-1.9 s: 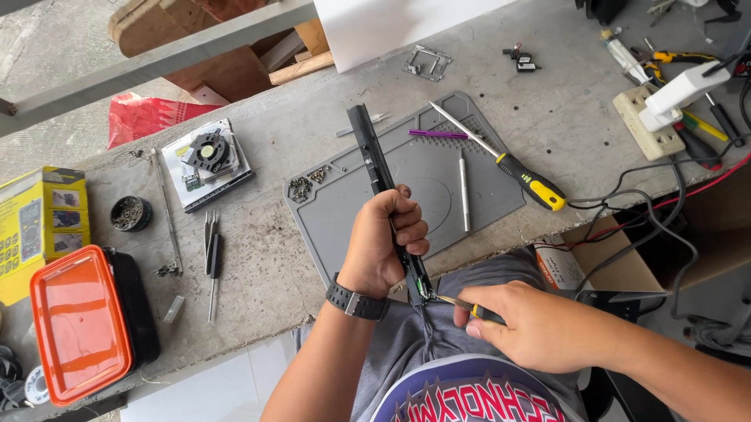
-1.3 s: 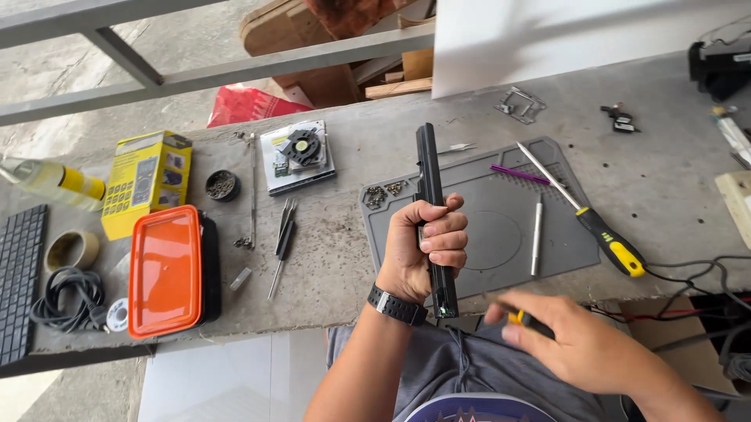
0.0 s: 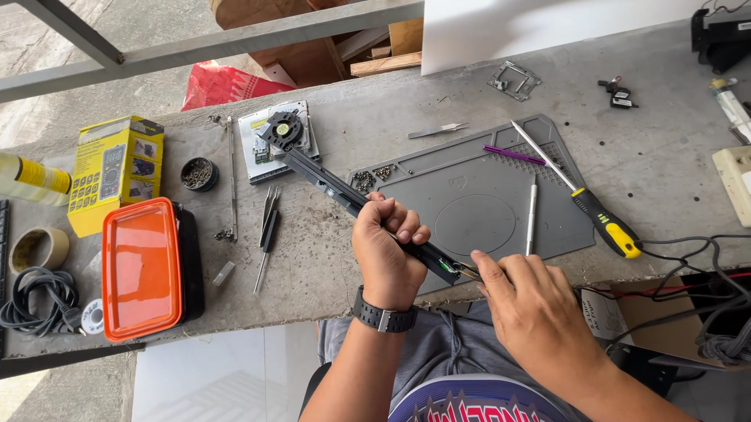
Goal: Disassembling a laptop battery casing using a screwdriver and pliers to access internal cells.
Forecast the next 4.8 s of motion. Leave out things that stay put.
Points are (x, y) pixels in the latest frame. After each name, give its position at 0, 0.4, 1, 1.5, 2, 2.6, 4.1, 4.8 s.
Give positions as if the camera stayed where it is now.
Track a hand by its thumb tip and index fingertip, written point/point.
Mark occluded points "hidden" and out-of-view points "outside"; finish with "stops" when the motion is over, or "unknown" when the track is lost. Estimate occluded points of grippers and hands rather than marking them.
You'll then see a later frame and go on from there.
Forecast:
long black laptop battery: (370, 215) (372, 218) (368, 212) (363, 205) (361, 204) (370, 209) (382, 203) (392, 201)
yellow and black needle-nose pliers: (493, 285) (486, 298) (498, 294) (497, 291) (496, 288) (492, 274) (501, 275) (503, 289)
left hand: (393, 206)/(379, 205) (394, 209)/(379, 211) (386, 203)/(373, 203) (381, 205)/(372, 200) (374, 207)/(367, 198) (388, 199)/(375, 200) (406, 196)/(391, 202) (414, 199)/(396, 194)
right hand: (487, 287)/(474, 254) (469, 301)/(460, 278) (483, 300)/(471, 265) (495, 288)/(469, 237) (480, 297)/(469, 256) (490, 285)/(474, 246) (508, 277)/(484, 244) (475, 294)/(464, 265)

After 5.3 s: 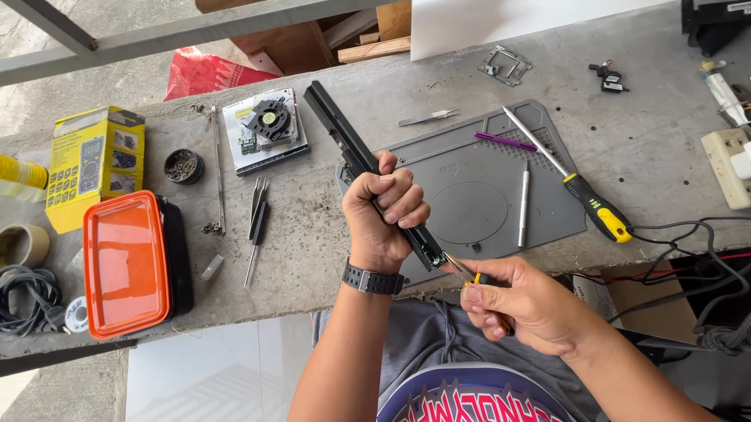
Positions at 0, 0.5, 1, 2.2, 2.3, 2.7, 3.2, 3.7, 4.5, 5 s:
long black laptop battery: (375, 176) (362, 177) (350, 164) (328, 170) (326, 171) (333, 164) (344, 151) (386, 144) (351, 157) (347, 165)
yellow and black needle-nose pliers: (479, 282) (480, 262) (486, 244) (477, 229) (478, 226) (480, 226) (475, 246) (470, 234) (478, 245) (476, 256)
left hand: (394, 184)/(382, 178) (375, 188)/(368, 179) (368, 170)/(359, 165) (374, 174)/(360, 173) (377, 176)/(362, 175) (394, 176)/(376, 174) (397, 172)/(380, 165) (403, 162)/(391, 150) (365, 157)/(355, 151) (347, 173)/(348, 162)
right hand: (462, 296)/(440, 272) (463, 275)/(450, 226) (468, 257)/(461, 215) (471, 248)/(454, 205) (472, 244)/(454, 200) (487, 237)/(453, 196) (457, 253)/(449, 209) (447, 233)/(431, 229) (460, 255)/(447, 242) (456, 267)/(445, 250)

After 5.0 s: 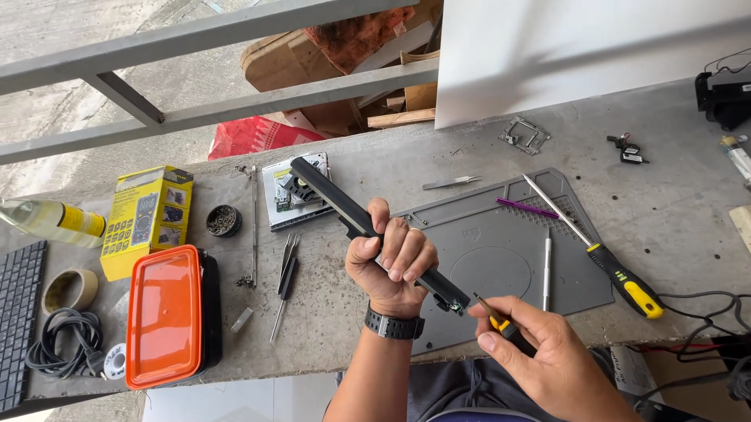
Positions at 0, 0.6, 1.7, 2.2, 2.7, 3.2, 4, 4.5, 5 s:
long black laptop battery: (379, 236) (375, 254) (401, 350) (392, 372) (411, 355) (423, 353) (412, 354) (410, 352) (399, 350)
yellow and black needle-nose pliers: (502, 326) (511, 293) (474, 292) (482, 325) (478, 317) (480, 313) (482, 313) (485, 314) (490, 300)
left hand: (378, 244)/(379, 233) (380, 243)/(368, 242) (411, 363)/(403, 332) (434, 328)/(427, 323) (449, 323)/(432, 311) (460, 326)/(432, 306) (438, 332)/(426, 324) (434, 337)/(433, 325) (422, 344)/(413, 344)
right hand: (482, 336)/(470, 317) (493, 300)/(481, 279) (463, 300)/(451, 290) (470, 330)/(457, 294) (472, 324)/(462, 289) (477, 325)/(467, 287) (466, 327)/(452, 309) (465, 332)/(450, 333) (468, 313)/(458, 312)

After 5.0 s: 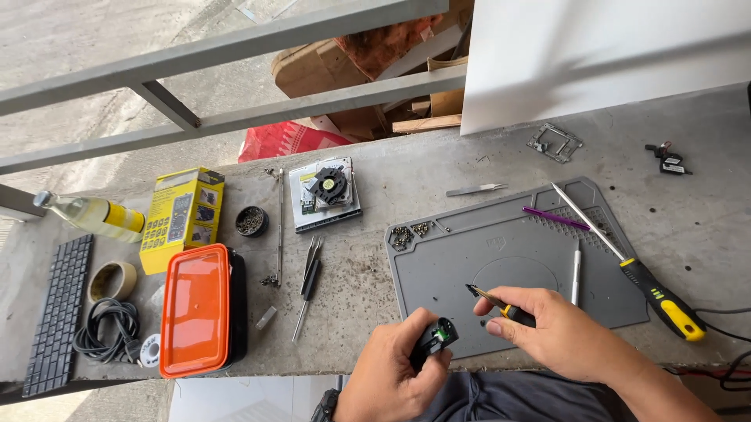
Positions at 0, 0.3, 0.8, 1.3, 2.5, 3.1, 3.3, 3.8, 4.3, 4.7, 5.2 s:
long black laptop battery: (417, 358) (401, 355) (407, 357) (398, 375) (424, 334) (420, 319) (416, 312) (433, 308) (437, 314) (442, 318) (427, 307)
yellow and black needle-nose pliers: (512, 312) (505, 301) (509, 302) (516, 341) (556, 328) (558, 337) (555, 344) (569, 364) (563, 384) (579, 360) (585, 345)
left hand: (440, 354)/(431, 353) (436, 349)/(403, 357) (441, 357)/(407, 360) (459, 377)/(433, 379) (483, 350)/(466, 349) (490, 340)/(472, 335) (489, 338)/(469, 328) (486, 351)/(470, 336) (484, 366)/(474, 350) (474, 354)/(455, 338) (467, 330)/(450, 325)
right hand: (488, 325)/(478, 322) (488, 315)/(477, 304) (492, 315)/(470, 276) (499, 346)/(482, 320) (568, 316)/(532, 307) (572, 341)/(552, 333) (545, 346)/(549, 344) (557, 389)/(549, 394) outside (571, 389)/(567, 393) (567, 353)/(557, 324)

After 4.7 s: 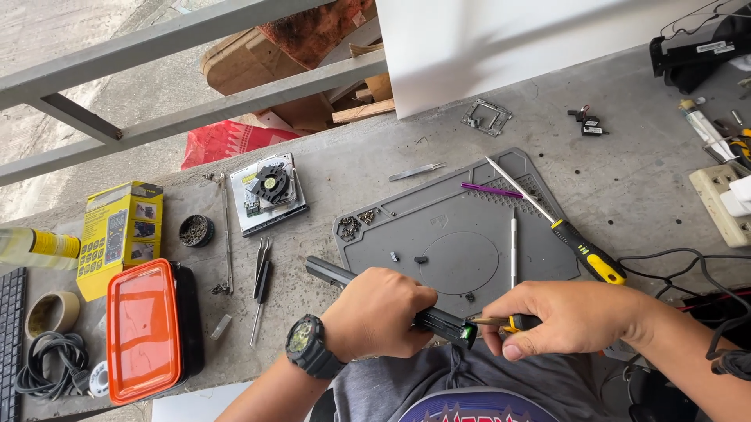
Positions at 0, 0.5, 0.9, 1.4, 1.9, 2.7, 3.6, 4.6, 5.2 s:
long black laptop battery: (391, 301) (377, 292) (380, 293) (377, 293) (388, 283) (376, 267) (332, 318) (321, 335) (323, 334)
yellow and black needle-nose pliers: (515, 322) (524, 307) (513, 311) (508, 317) (509, 345) (494, 275) (537, 273) (537, 266) (537, 266)
left hand: (424, 331)/(404, 318) (417, 310)/(401, 306) (422, 309)/(404, 306) (423, 314)/(407, 307) (440, 316)/(420, 299) (418, 279)/(407, 273) (360, 296)/(349, 308) (354, 309)/(343, 316) (355, 309)/(347, 314)
right hand: (509, 350)/(507, 354) (508, 317)/(498, 291) (498, 324)/(493, 302) (504, 319)/(496, 312) (476, 364)/(481, 373) (475, 286)/(465, 254) (531, 277)/(541, 260) (464, 270)/(442, 263) (398, 264)/(387, 260)

